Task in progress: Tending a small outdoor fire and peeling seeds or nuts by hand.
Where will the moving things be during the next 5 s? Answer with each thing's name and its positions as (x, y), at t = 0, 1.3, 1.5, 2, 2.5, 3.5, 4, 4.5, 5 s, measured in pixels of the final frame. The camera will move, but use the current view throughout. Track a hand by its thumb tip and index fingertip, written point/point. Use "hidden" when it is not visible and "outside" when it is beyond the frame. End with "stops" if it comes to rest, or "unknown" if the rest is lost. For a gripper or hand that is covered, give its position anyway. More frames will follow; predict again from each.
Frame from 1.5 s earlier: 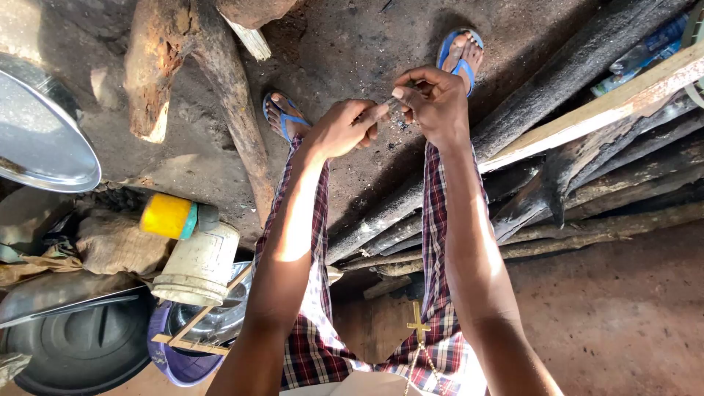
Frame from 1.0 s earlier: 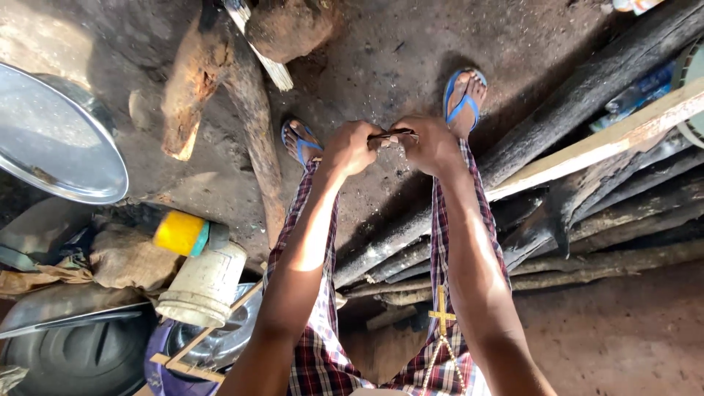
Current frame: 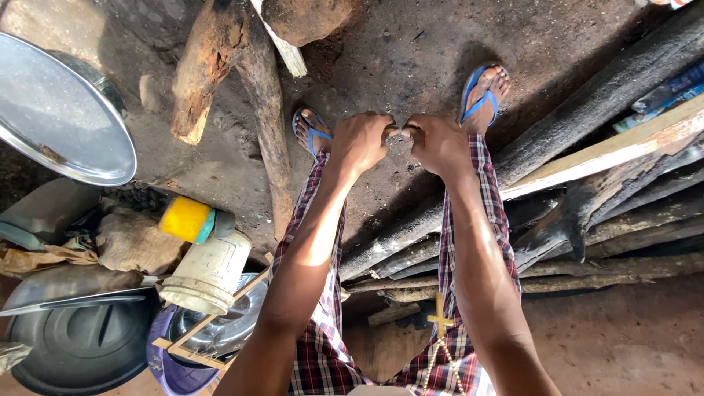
grey-brown bark strips: (399, 132) (402, 105) (390, 122) (399, 102) (414, 117) (429, 119) (443, 51) outside outside
left hand: (376, 140)/(385, 130) (393, 104)/(394, 99) (384, 114)/(376, 110) (400, 95)/(398, 106) (401, 116)/(403, 114) (429, 81)/(440, 97) (442, 44)/(447, 30) outside outside
right hand: (414, 130)/(409, 127) (411, 109)/(420, 107) (406, 124)/(409, 119) (415, 100)/(414, 101) (422, 121)/(423, 110) (448, 72)/(437, 81) (458, 28)/(457, 22) outside outside

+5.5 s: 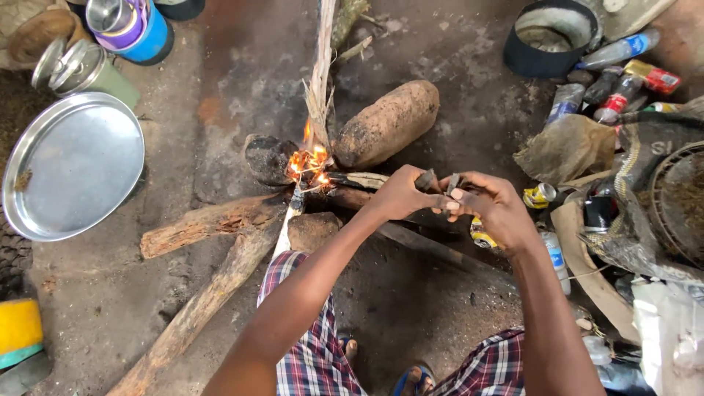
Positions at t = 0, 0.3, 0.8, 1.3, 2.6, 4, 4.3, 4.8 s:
grey-brown bark strips: (440, 186) (448, 188) (444, 200) (429, 219) (371, 211) (407, 190) (403, 191) (398, 187)
left hand: (451, 204)/(438, 203) (458, 207)/(450, 202) (452, 219)/(437, 214) (422, 227)/(418, 214) (256, 158)/(262, 173) (416, 189)/(421, 181) (409, 194)/(419, 185) (394, 189)/(406, 177)
right hand: (454, 191)/(443, 187) (457, 196)/(453, 191) (455, 206)/(450, 195) (436, 222)/(431, 213) (361, 212)/(357, 207) (419, 220)/(409, 212) (414, 206)/(408, 204) (413, 203)/(410, 204)

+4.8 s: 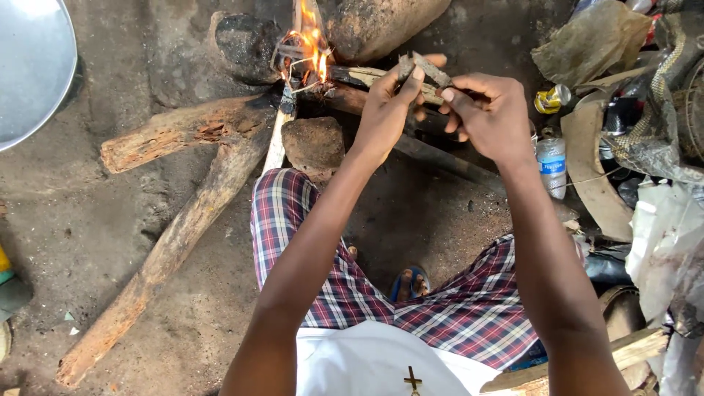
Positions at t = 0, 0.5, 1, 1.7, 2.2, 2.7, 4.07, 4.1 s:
grey-brown bark strips: (427, 73) (425, 74) (425, 71) (426, 62) (441, 70) (447, 60) (452, 68) (452, 68)
left hand: (423, 74)/(437, 59) (431, 67)/(439, 66) (427, 64)/(438, 62) (436, 78)/(432, 73) (440, 80)/(440, 73) stops
right hand: (445, 92)/(440, 94) (445, 96)/(438, 91) (432, 109)/(444, 105) (458, 88)/(459, 72) (455, 94)/(463, 88) (448, 96)/(453, 90) (456, 91)/(458, 78) (454, 91)/(457, 80)

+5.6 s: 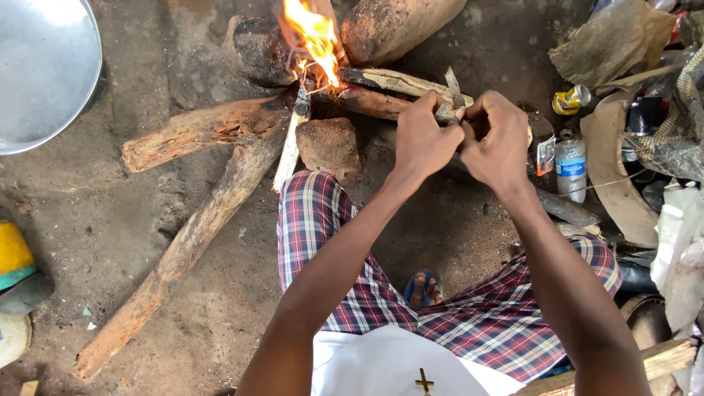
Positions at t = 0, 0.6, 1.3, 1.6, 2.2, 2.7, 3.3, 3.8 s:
grey-brown bark strips: (455, 99) (455, 86) (445, 83) (448, 97) (455, 107) (458, 108) (445, 90) (459, 92)
left hand: (455, 121)/(445, 113) (444, 85)/(449, 88) (460, 92)/(459, 94) (456, 92)/(451, 108) (451, 98)/(443, 109) (454, 103)/(452, 106) (453, 86)/(449, 100) (454, 93)/(455, 93)
right hand: (467, 124)/(471, 119) (473, 109)/(472, 103) (471, 101)/(480, 96) (467, 110)/(473, 98) (478, 118)/(464, 98) (477, 117)/(466, 95) (467, 112)/(464, 98) (469, 105)/(479, 85)

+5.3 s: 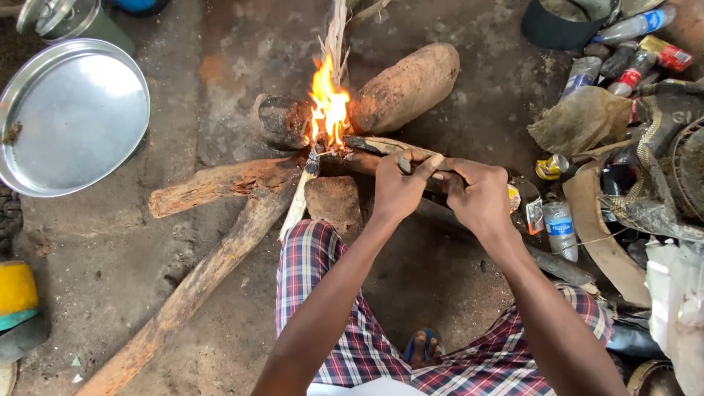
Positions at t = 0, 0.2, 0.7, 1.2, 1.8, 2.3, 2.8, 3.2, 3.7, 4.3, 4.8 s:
grey-brown bark strips: (438, 174) (437, 174) (441, 174) (442, 174) (450, 166) (447, 159) (446, 165) (447, 184) (448, 176) (448, 178) (433, 153)
left hand: (436, 160)/(437, 161) (434, 158)/(436, 159) (435, 159)/(438, 166) (439, 158)/(440, 162) (447, 154)/(438, 156) (448, 163)/(447, 162) (446, 170)/(442, 169) (444, 164)/(443, 168) (443, 171)/(442, 171) (445, 172)/(441, 171) (425, 140)/(426, 146)
right hand: (455, 179)/(445, 159) (452, 178)/(438, 160) (456, 181)/(447, 163) (440, 178)/(441, 178) (452, 166)/(451, 163) (458, 166)/(455, 161) (458, 171)/(461, 164) (455, 172)/(454, 166) (454, 175)/(461, 172) (456, 178)/(462, 176) (441, 187)/(444, 178)

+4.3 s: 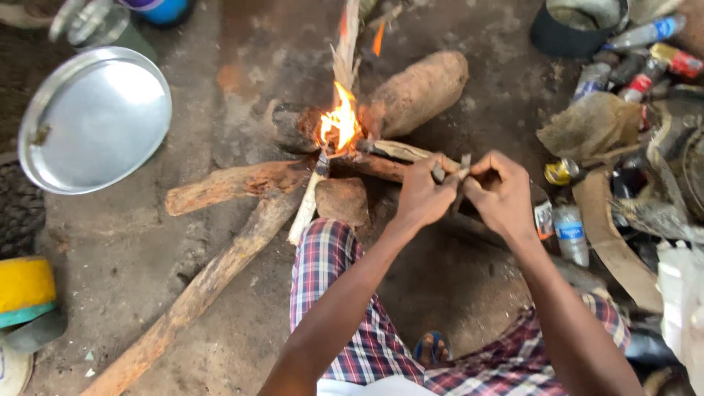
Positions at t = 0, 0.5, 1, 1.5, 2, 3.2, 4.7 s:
grey-brown bark strips: (461, 179) (447, 155) (470, 151) (471, 151) (475, 151) (473, 168) (478, 156)
left hand: (457, 174)/(453, 173) (439, 142)/(439, 148) (458, 163)/(457, 153) (459, 175)/(460, 175) (461, 176)/(457, 171) (463, 191)/(452, 184) (469, 164)/(469, 183)
right hand: (468, 179)/(475, 178) (454, 188)/(458, 179) (463, 177)/(468, 174) (468, 177)/(471, 176) (467, 177)/(474, 174) (467, 182)/(472, 184) (468, 183)/(473, 181)

